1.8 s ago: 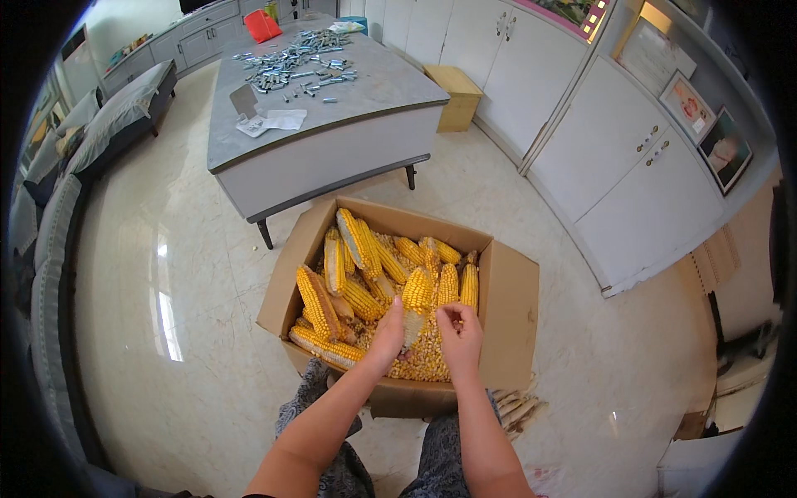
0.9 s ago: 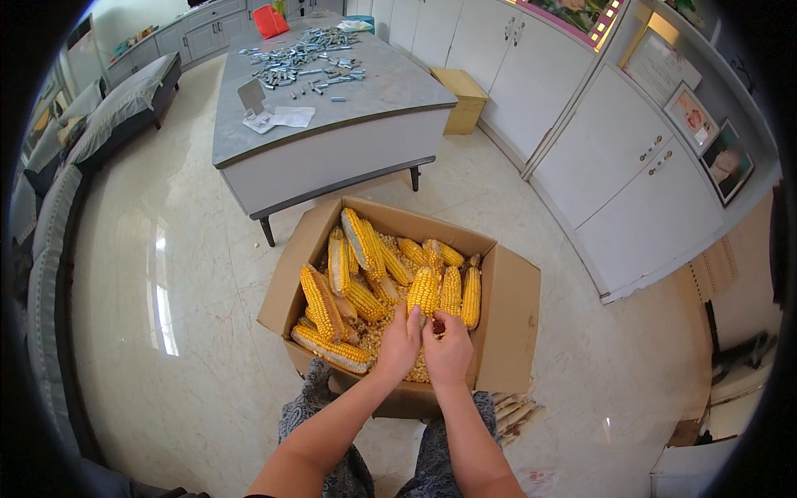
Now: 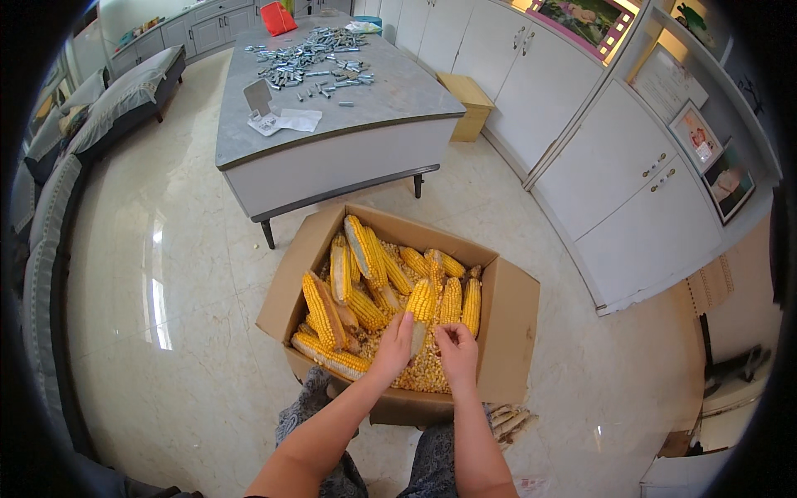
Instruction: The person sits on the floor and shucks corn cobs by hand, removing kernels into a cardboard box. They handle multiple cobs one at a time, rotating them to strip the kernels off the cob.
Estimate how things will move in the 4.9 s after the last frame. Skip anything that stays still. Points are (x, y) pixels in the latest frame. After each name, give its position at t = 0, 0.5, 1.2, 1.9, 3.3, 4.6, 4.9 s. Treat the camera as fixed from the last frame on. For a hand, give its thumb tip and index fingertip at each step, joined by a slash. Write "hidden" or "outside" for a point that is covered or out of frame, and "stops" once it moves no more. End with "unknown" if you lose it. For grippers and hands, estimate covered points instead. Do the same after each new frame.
left hand: (409, 315)/(414, 320) (416, 318)/(407, 309) (421, 322)/(409, 315) (411, 321)/(415, 323) (426, 324)/(413, 310) (430, 329)/(419, 309) (415, 315)/(415, 314)
right hand: (437, 327)/(440, 329) (434, 327)/(433, 326) (433, 332)/(434, 331) (437, 330)/(442, 329) (439, 330)/(435, 333) (440, 331)/(438, 341) (446, 329)/(444, 345)

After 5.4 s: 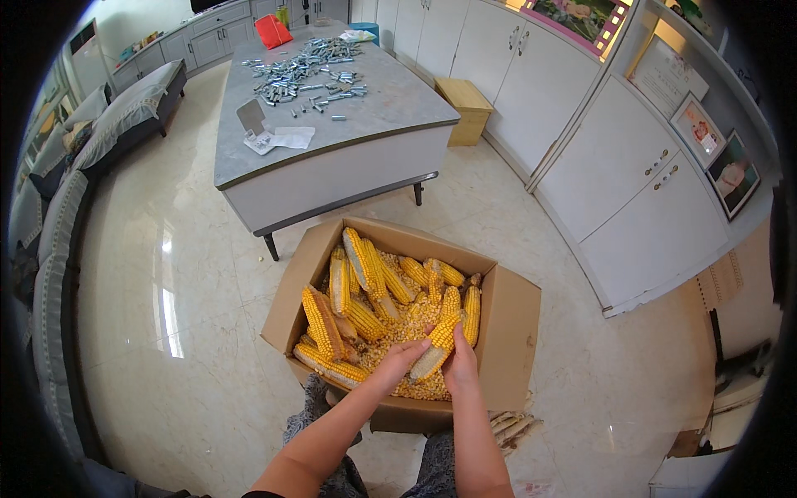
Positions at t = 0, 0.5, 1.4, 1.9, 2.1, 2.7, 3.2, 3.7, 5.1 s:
partly shelled yellow corn cob: (436, 347) (432, 349) (412, 353) (415, 358) (410, 354) (407, 353) (415, 359) (416, 360) (422, 348)
left hand: (426, 341)/(435, 348) (438, 350)/(432, 340) (404, 317)/(402, 317) (413, 326)/(410, 321) (402, 319)/(404, 320) (394, 316)/(401, 318) (409, 324)/(412, 326) (415, 325)/(418, 327) (427, 338)/(422, 325)
right hand: (462, 325)/(439, 322) (453, 329)/(445, 331) (421, 347)/(410, 343) (424, 342)/(412, 339) (416, 349)/(408, 341) (424, 344)/(407, 343) (427, 341)/(416, 337) (425, 343)/(410, 343) (440, 340)/(428, 334)

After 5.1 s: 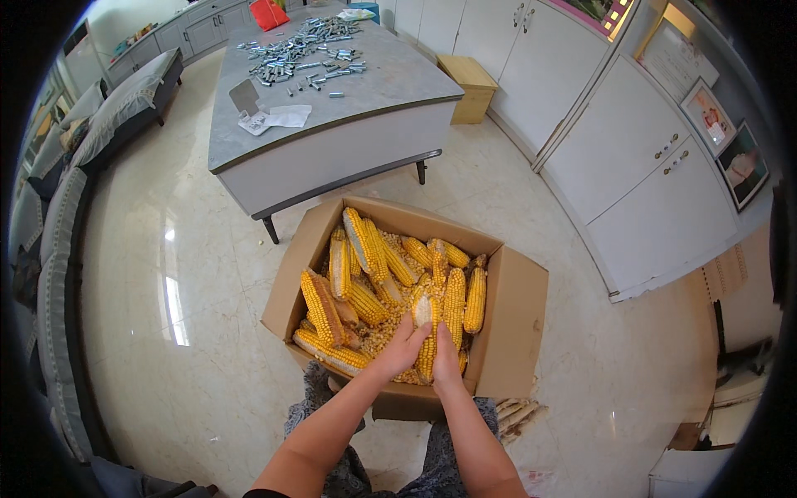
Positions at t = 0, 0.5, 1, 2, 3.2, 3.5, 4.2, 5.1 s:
left hand: (430, 323)/(425, 309) (437, 324)/(434, 311) (440, 325)/(438, 310) (430, 322)/(428, 317) (419, 315)/(422, 313) (413, 311)/(422, 312) (410, 314)/(415, 315) (405, 314)/(417, 315)

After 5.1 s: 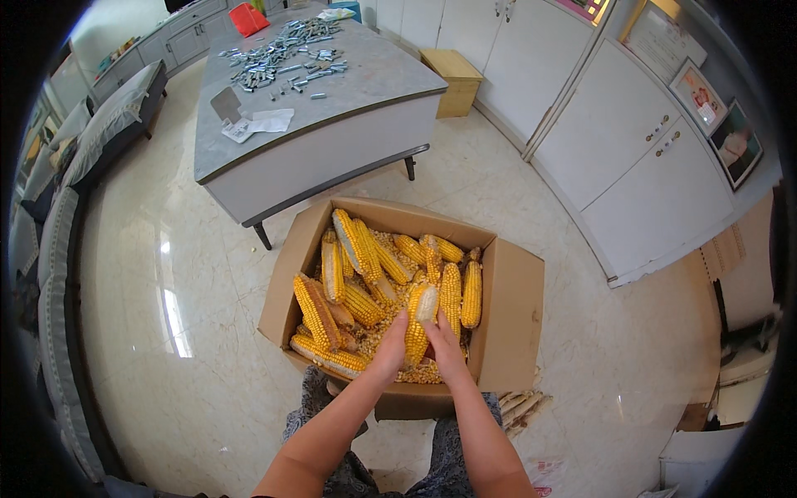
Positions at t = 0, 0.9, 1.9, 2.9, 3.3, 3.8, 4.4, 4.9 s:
partly shelled yellow corn cob: (420, 322) (428, 324) (419, 319) (421, 325) (417, 327) (417, 327) (436, 334) (439, 331)
left hand: (400, 313)/(413, 313) (415, 320)/(414, 310) (412, 320)/(414, 309) (408, 320)/(426, 326) (405, 317)/(426, 323) (403, 316)/(427, 325) (432, 328)/(428, 321) (430, 329)/(428, 322)
right hand: (428, 322)/(429, 306) (443, 318)/(439, 314) (429, 323)/(433, 309) (430, 319)/(431, 313) (428, 323)/(426, 313) (435, 316)/(424, 321) (447, 312)/(445, 318) (444, 317)/(443, 314)

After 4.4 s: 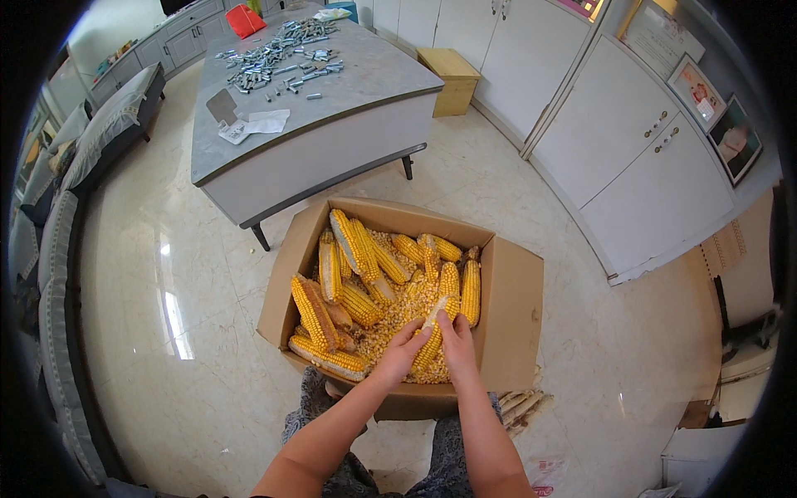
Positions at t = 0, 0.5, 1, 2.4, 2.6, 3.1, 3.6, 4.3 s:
partly shelled yellow corn cob: (433, 334) (436, 331) (435, 330) (421, 323) (421, 322) (423, 320) (420, 320) (415, 323)
left hand: (428, 328)/(425, 320) (427, 329)/(425, 322) (425, 327)/(430, 316) (402, 316)/(416, 313) (404, 316)/(406, 304) (409, 317)/(409, 303) (406, 317)/(407, 302) (398, 314)/(405, 301)
right hand: (443, 312)/(442, 317) (440, 317)/(440, 314) (458, 311)/(443, 303) (429, 320)/(429, 302) (419, 326)/(425, 303) (426, 322)/(430, 304) (422, 321)/(419, 308) (416, 324)/(410, 322)

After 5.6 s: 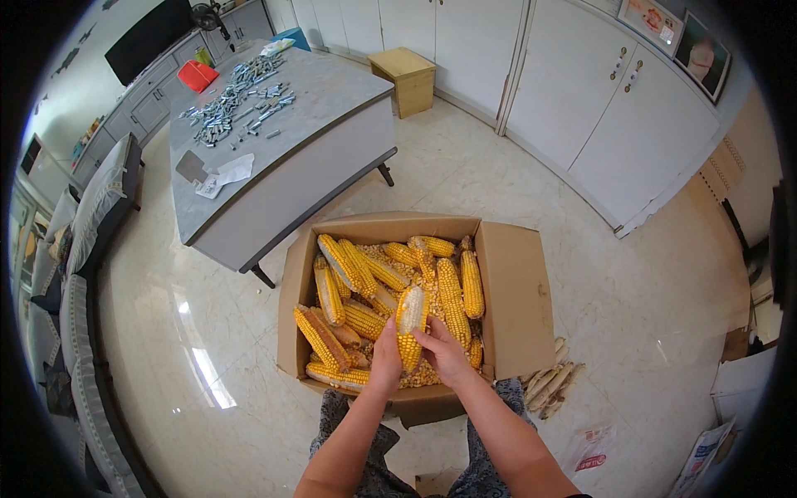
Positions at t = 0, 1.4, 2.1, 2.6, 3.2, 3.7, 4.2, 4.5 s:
partly shelled yellow corn cob: (411, 327) (415, 326) (410, 326) (405, 329) (389, 365) (374, 355) (396, 344) (394, 344)
left hand: (388, 321)/(403, 314) (399, 325)/(401, 310) (406, 327)/(395, 317) (401, 325)/(400, 320) (394, 359)/(387, 346) (379, 333)/(363, 325) (410, 343)/(384, 315) (400, 340)/(391, 317)
right hand: (417, 330)/(413, 318) (425, 321)/(419, 315) (418, 327)/(421, 312) (413, 331)/(417, 319) (412, 365)/(403, 337) (375, 383)/(398, 359) (392, 379)/(414, 345) (392, 374)/(414, 344)

